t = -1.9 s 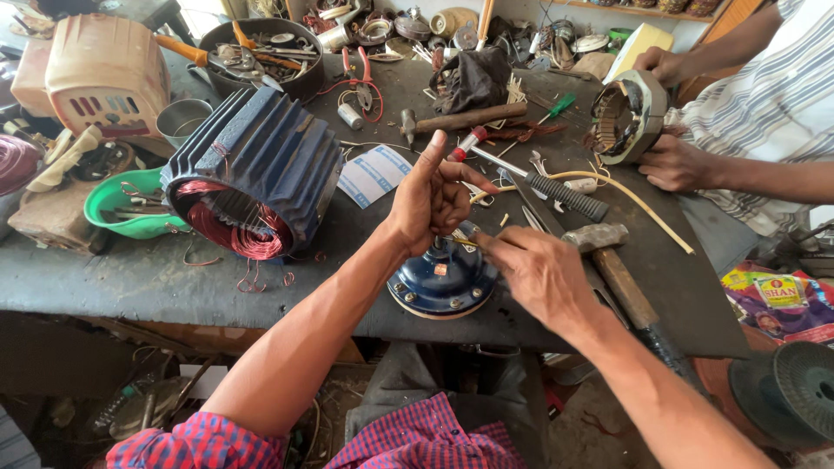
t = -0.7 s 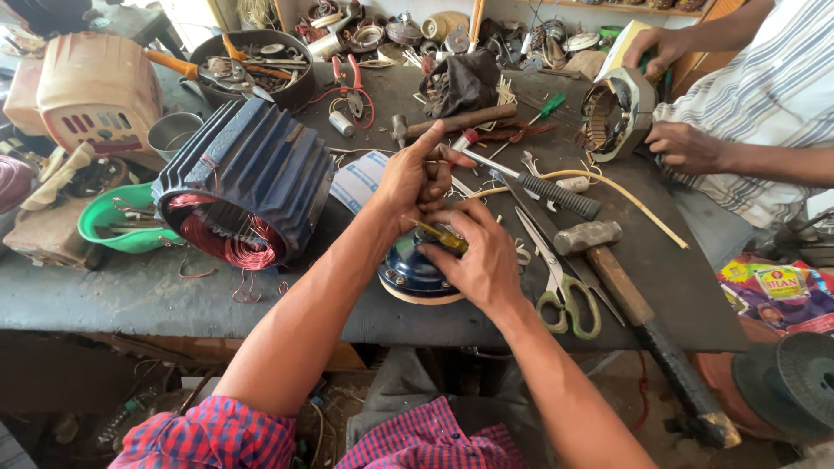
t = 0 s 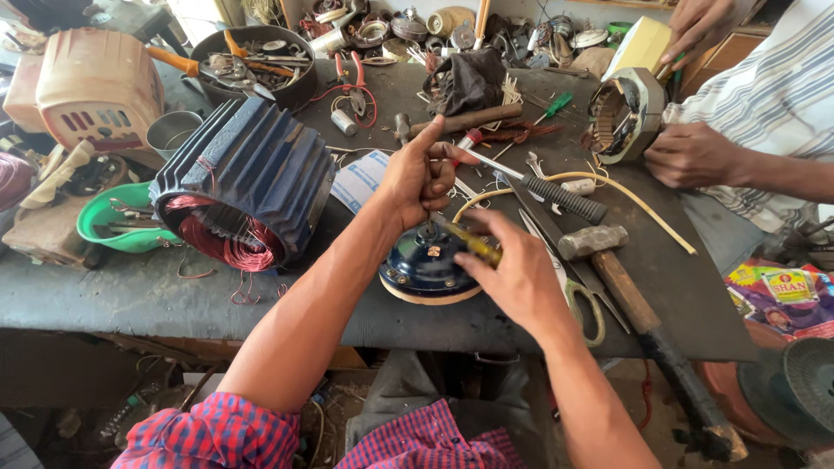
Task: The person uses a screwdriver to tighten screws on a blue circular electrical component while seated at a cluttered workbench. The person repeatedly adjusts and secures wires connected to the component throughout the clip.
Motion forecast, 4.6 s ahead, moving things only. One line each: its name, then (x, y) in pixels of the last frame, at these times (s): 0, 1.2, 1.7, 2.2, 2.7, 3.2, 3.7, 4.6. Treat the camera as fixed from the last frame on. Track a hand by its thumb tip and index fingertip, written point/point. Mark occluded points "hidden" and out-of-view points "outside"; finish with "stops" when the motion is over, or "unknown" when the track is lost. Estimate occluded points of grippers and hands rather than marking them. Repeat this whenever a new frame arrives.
yellow-handled screwdriver: (472, 240) (457, 233) (457, 237) (452, 233) (455, 236) (454, 239) (454, 238) (472, 247)
blue circular motor housing: (431, 261) (435, 263) (434, 264) (432, 265) (434, 273) stops
left hand: (436, 117)/(466, 161) (442, 121)/(473, 165) (444, 120)/(475, 167) (446, 124)/(474, 171) (452, 132)/(477, 188) (450, 133)/(479, 191) (453, 136)/(475, 199) (453, 147)/(477, 202)
right hand: (460, 255)/(465, 217) (468, 240)/(467, 233) (456, 242)/(457, 229) (459, 245)/(456, 227) (475, 247)/(461, 235) (464, 257)/(459, 237) (473, 249)/(460, 234) (471, 261)/(465, 238)

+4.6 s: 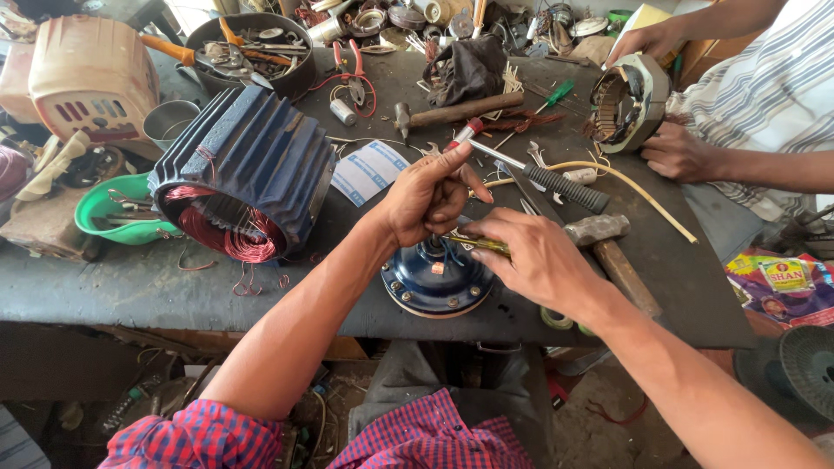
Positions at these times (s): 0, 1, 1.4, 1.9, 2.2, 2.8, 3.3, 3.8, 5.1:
yellow-handled screwdriver: (477, 242) (461, 231) (473, 234) (466, 232) (468, 236) (480, 240) (470, 221) (477, 233) (493, 232)
left hand: (458, 143)/(481, 198) (460, 205)/(468, 181) (452, 226)/(446, 180) (448, 222)/(438, 169) (449, 222)/(436, 165) (441, 154)/(472, 152) (410, 144)/(468, 153) (413, 139)/(482, 165) (450, 154)/(492, 181)
right hand: (475, 256)/(470, 233) (483, 240)/(469, 228) (480, 245)/(470, 229) (487, 231)/(463, 222) (485, 248)/(470, 231) (482, 254)/(471, 236) (485, 227)/(466, 226) (489, 245)/(473, 229) (512, 244)/(489, 226)

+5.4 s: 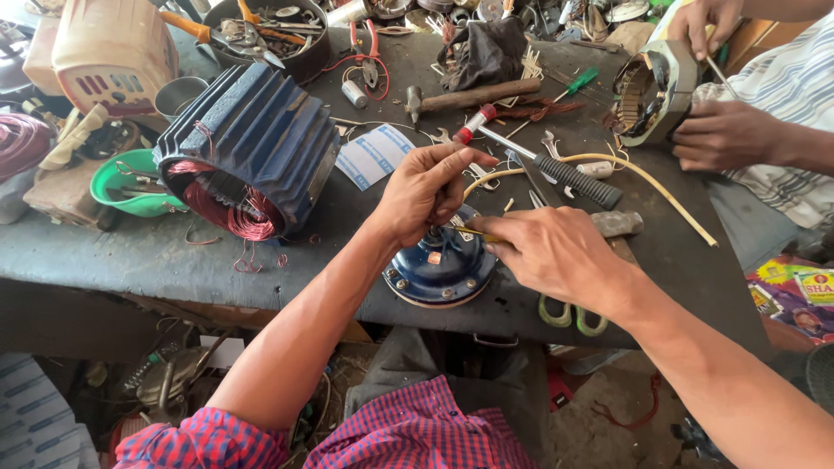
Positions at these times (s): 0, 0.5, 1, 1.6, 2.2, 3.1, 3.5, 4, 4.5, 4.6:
yellow-handled screwdriver: (472, 232) (475, 240) (464, 238) (480, 220) (477, 226) (467, 218) (463, 217) (458, 215) (465, 233) (467, 237)
left hand: (468, 150)/(491, 164) (472, 153)/(492, 163) (472, 155)/(492, 164) (474, 163)/(487, 165) (468, 154)/(488, 168) (466, 155)/(490, 173) (469, 165)/(494, 184) (458, 217)/(445, 169) (444, 219)/(436, 161) (448, 222)/(435, 162)
right hand: (492, 250)/(472, 226) (477, 249)/(478, 233) (474, 251)/(476, 242) (494, 227)/(461, 222) (478, 239)/(464, 221) (479, 231)/(471, 220) (474, 225)/(468, 217) (480, 225)/(462, 213) (486, 248)/(472, 227) (483, 254)/(468, 229)

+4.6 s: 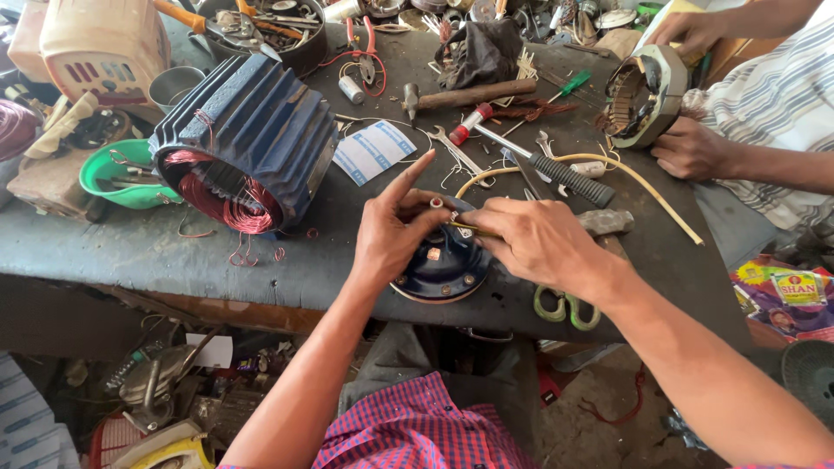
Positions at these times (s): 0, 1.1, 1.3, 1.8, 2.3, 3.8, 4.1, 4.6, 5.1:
yellow-handled screwdriver: (463, 227) (474, 207) (460, 219) (461, 222) (476, 236) (467, 243) (459, 240) (467, 242) (472, 219)
left hand: (444, 211)/(433, 152) (438, 206)/(406, 139) (441, 207)/(404, 139) (448, 141)/(468, 124) (458, 136)/(484, 153) (482, 156)/(490, 155) (483, 157)/(492, 156) (484, 163)/(491, 155) (479, 161)/(485, 151)
right hand: (478, 243)/(463, 219) (484, 221)/(457, 214) (479, 226)/(464, 211) (473, 235)/(460, 216) (470, 250)/(470, 228) (474, 256)/(477, 245) (470, 256)/(477, 254) (480, 247)/(473, 238) (500, 229)/(468, 221)

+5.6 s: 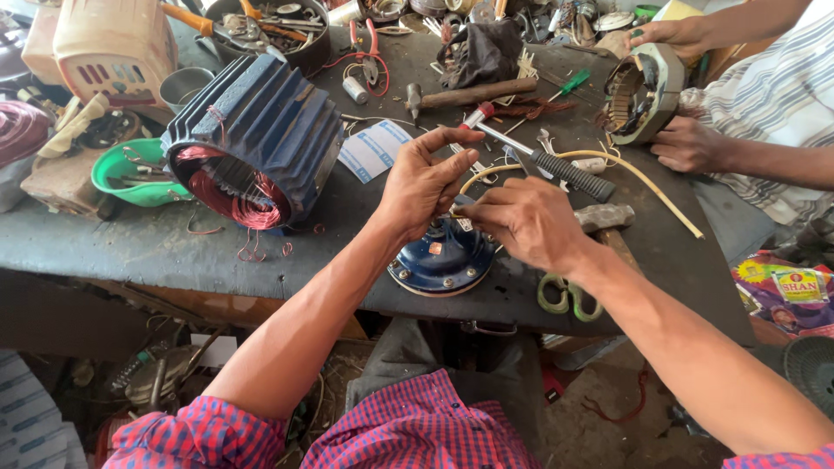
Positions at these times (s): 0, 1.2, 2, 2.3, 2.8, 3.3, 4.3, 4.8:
yellow-handled screwdriver: (460, 216) (458, 214) (457, 228) (465, 230) (467, 224) (452, 228) (453, 231) (478, 240)
left hand: (475, 155)/(482, 143) (480, 162)/(491, 149) (481, 166)/(495, 156) (481, 168)/(494, 156) (483, 169)/(496, 160) (484, 173)/(496, 162) (449, 267)/(426, 212) (448, 263)/(425, 221)
right hand: (476, 226)/(463, 214) (478, 218)/(462, 212) (480, 244)/(465, 223) (477, 240)/(466, 225) (476, 228)/(467, 217) (472, 235)/(464, 229) (465, 239)/(460, 222) (478, 254)/(460, 226)

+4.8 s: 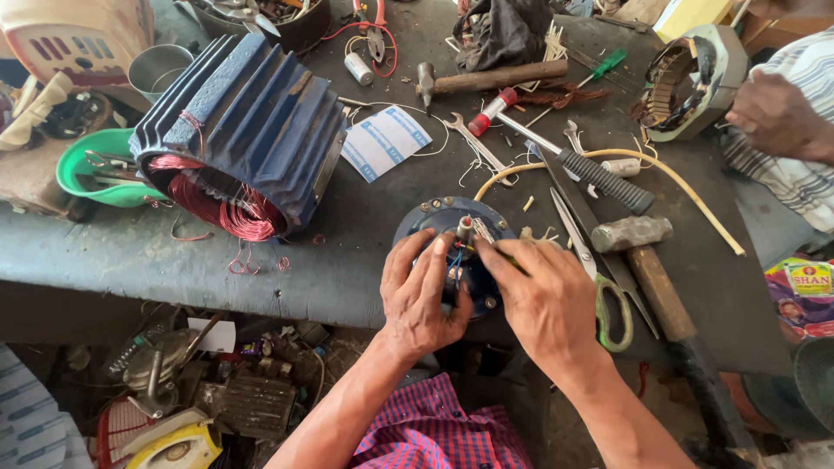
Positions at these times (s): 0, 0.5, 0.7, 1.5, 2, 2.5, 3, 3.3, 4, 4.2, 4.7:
yellow-handled screwdriver: (498, 254) (511, 247) (502, 245) (491, 252) (483, 258) (486, 278) (470, 267) (494, 276) (488, 264) (494, 272) (501, 297)
blue circular motor housing: (453, 257) (456, 259) (457, 260) (455, 260) (453, 252) (454, 260) (452, 282) (457, 283) (454, 283) (456, 284) (456, 275)
left hand: (461, 276)/(440, 237) (463, 277)/(436, 239) (462, 276)/(444, 239) (459, 277)/(429, 238) (464, 276)/(430, 234) (465, 307)/(437, 237) (464, 316)/(423, 243) (466, 316)/(426, 242) (465, 312)/(421, 227) (467, 313)/(425, 232) (459, 299)/(415, 217)
right hand: (497, 269)/(478, 238) (524, 260)/(514, 238) (514, 264)/(508, 237) (467, 243)/(479, 239) (466, 246)/(480, 240) (468, 251)/(481, 245) (465, 261)/(479, 250) (475, 254)/(486, 245) (468, 256)/(482, 243) (473, 254)/(483, 243) (470, 271)/(484, 256)

